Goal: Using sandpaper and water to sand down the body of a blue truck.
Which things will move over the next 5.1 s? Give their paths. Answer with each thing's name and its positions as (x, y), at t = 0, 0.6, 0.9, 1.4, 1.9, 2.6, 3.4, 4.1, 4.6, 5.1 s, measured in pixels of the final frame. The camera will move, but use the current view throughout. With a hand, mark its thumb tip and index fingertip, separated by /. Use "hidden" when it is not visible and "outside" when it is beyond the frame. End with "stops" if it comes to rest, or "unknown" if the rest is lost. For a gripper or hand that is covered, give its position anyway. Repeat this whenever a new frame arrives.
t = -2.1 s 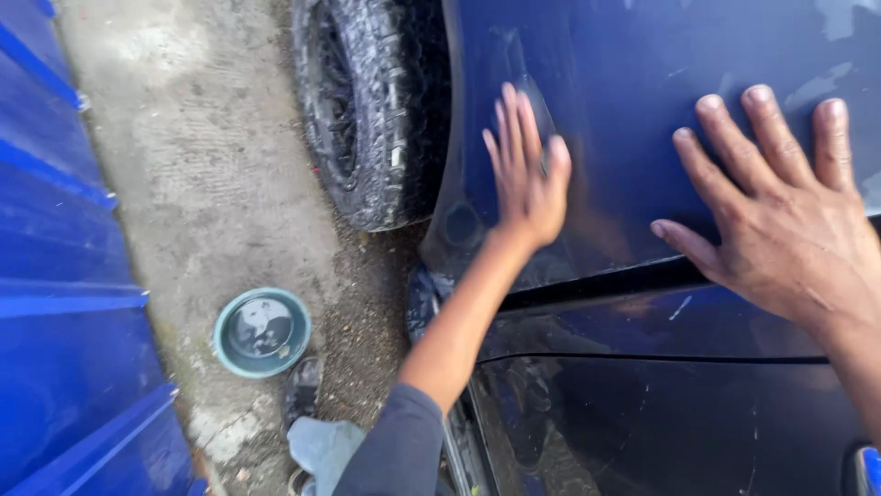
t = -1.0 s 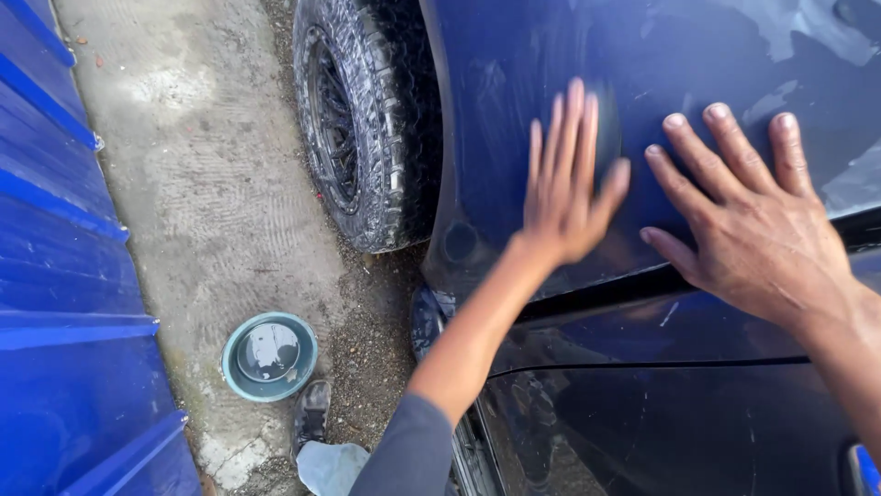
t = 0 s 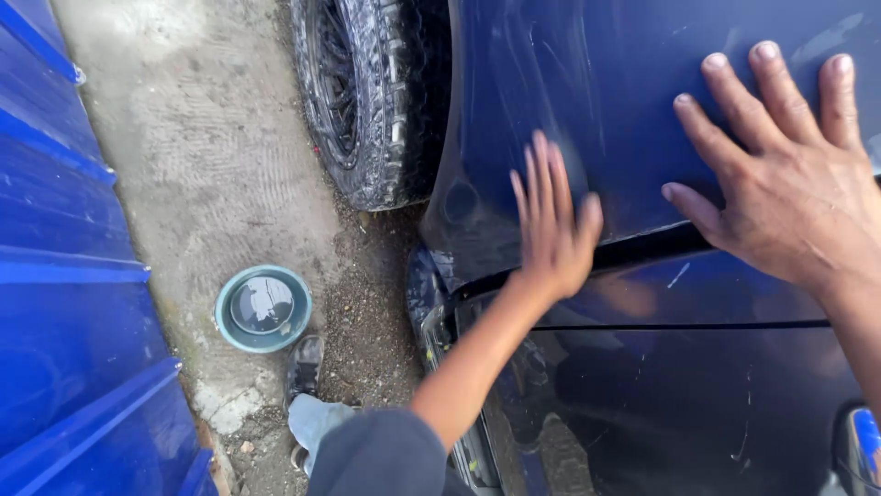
dark blue-gray sandpaper piece: (567, 176) (545, 90) (532, 155) (608, 42) (603, 12) (592, 155) (607, 205) (633, 202) (543, 238) (635, 230)
left hand: (589, 183)/(541, 129) (568, 111)/(529, 57) (565, 161)/(527, 105) (623, 84)/(575, 19) (626, 46)/outside (590, 209)/(590, 155) (601, 255)/(613, 211) (618, 264)/(630, 215) (572, 273)/(574, 231) (614, 272)/(630, 228)
right hand: (662, 186)/(687, 90) (655, 189)/(674, 94) (655, 182)/(666, 82) (660, 174)/(681, 72) (662, 173)/(683, 73) (656, 178)/(677, 79) (647, 181)/(668, 90) (650, 173)/(679, 96) (657, 174)/(698, 102) (671, 176)/(700, 106)

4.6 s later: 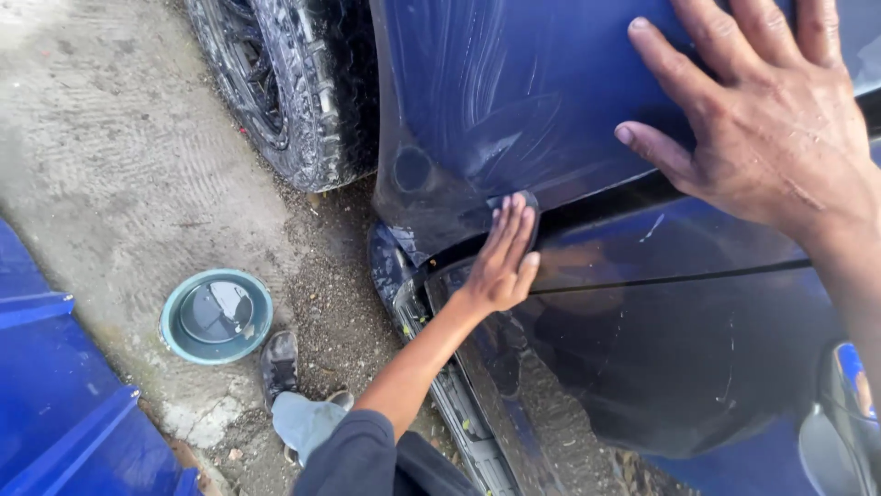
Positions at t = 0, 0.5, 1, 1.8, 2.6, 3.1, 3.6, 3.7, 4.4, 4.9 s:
dark blue-gray sandpaper piece: (516, 216) (611, 198) (538, 203) (503, 223) (530, 225) (645, 202) (516, 221) (548, 212) (486, 215) (575, 195)
left hand: (550, 251)/(547, 206) (593, 246)/(606, 196) (545, 237)/(552, 191) (539, 246)/(551, 209) (537, 251)/(542, 213) (616, 238)/(631, 193) (531, 249)/(540, 213) (545, 245)/(549, 206) (505, 244)/(509, 210) (582, 231)/(588, 188)
right hand: (628, 133)/(666, 45) (643, 134)/(670, 49) (645, 135)/(667, 50) (639, 148)/(623, 90) (639, 151)/(626, 87) (641, 157)/(623, 95) (643, 153)/(618, 92) (636, 155)/(612, 96) (621, 142)/(599, 82) (617, 149)/(595, 91)

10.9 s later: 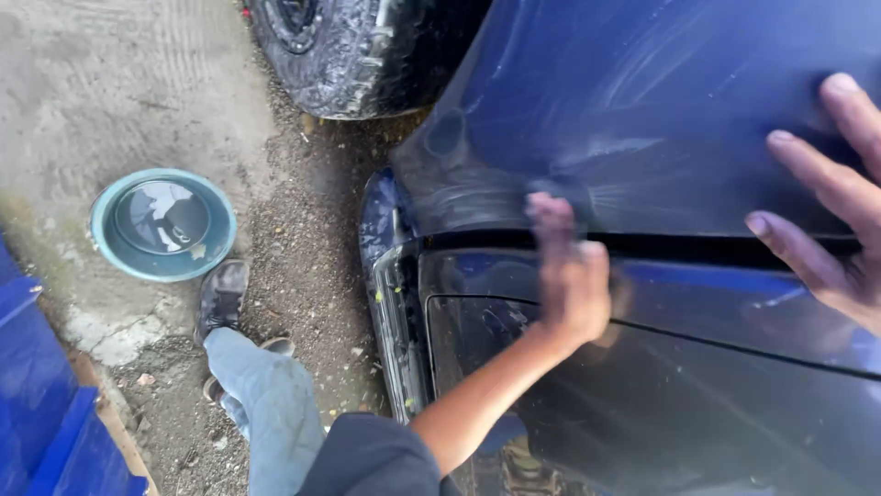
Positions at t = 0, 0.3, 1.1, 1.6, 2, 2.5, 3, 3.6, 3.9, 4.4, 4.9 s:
dark blue-gray sandpaper piece: (560, 211) (526, 223) (513, 211) (491, 221) (510, 221) (651, 177) (559, 220) (613, 214) (541, 215) (625, 219) (668, 204)
left hand: (567, 230)/(541, 188) (539, 247)/(556, 210) (526, 242)/(549, 208) (491, 246)/(517, 212) (488, 242)/(521, 211) (596, 242)/(643, 184) (554, 248)/(596, 206) (586, 255)/(628, 204) (564, 250)/(599, 207) (587, 256)/(633, 200) (619, 259)/(674, 202)
right hand: (766, 217)/(793, 142) (786, 216)/(800, 139) (777, 203)/(800, 113) (783, 196)/(793, 117) (792, 212)/(820, 123) (762, 165)/(774, 82) (756, 179)/(775, 85) (744, 183)/(758, 99) (752, 196)/(765, 123) (727, 212)/(740, 122) (722, 202)/(739, 113)

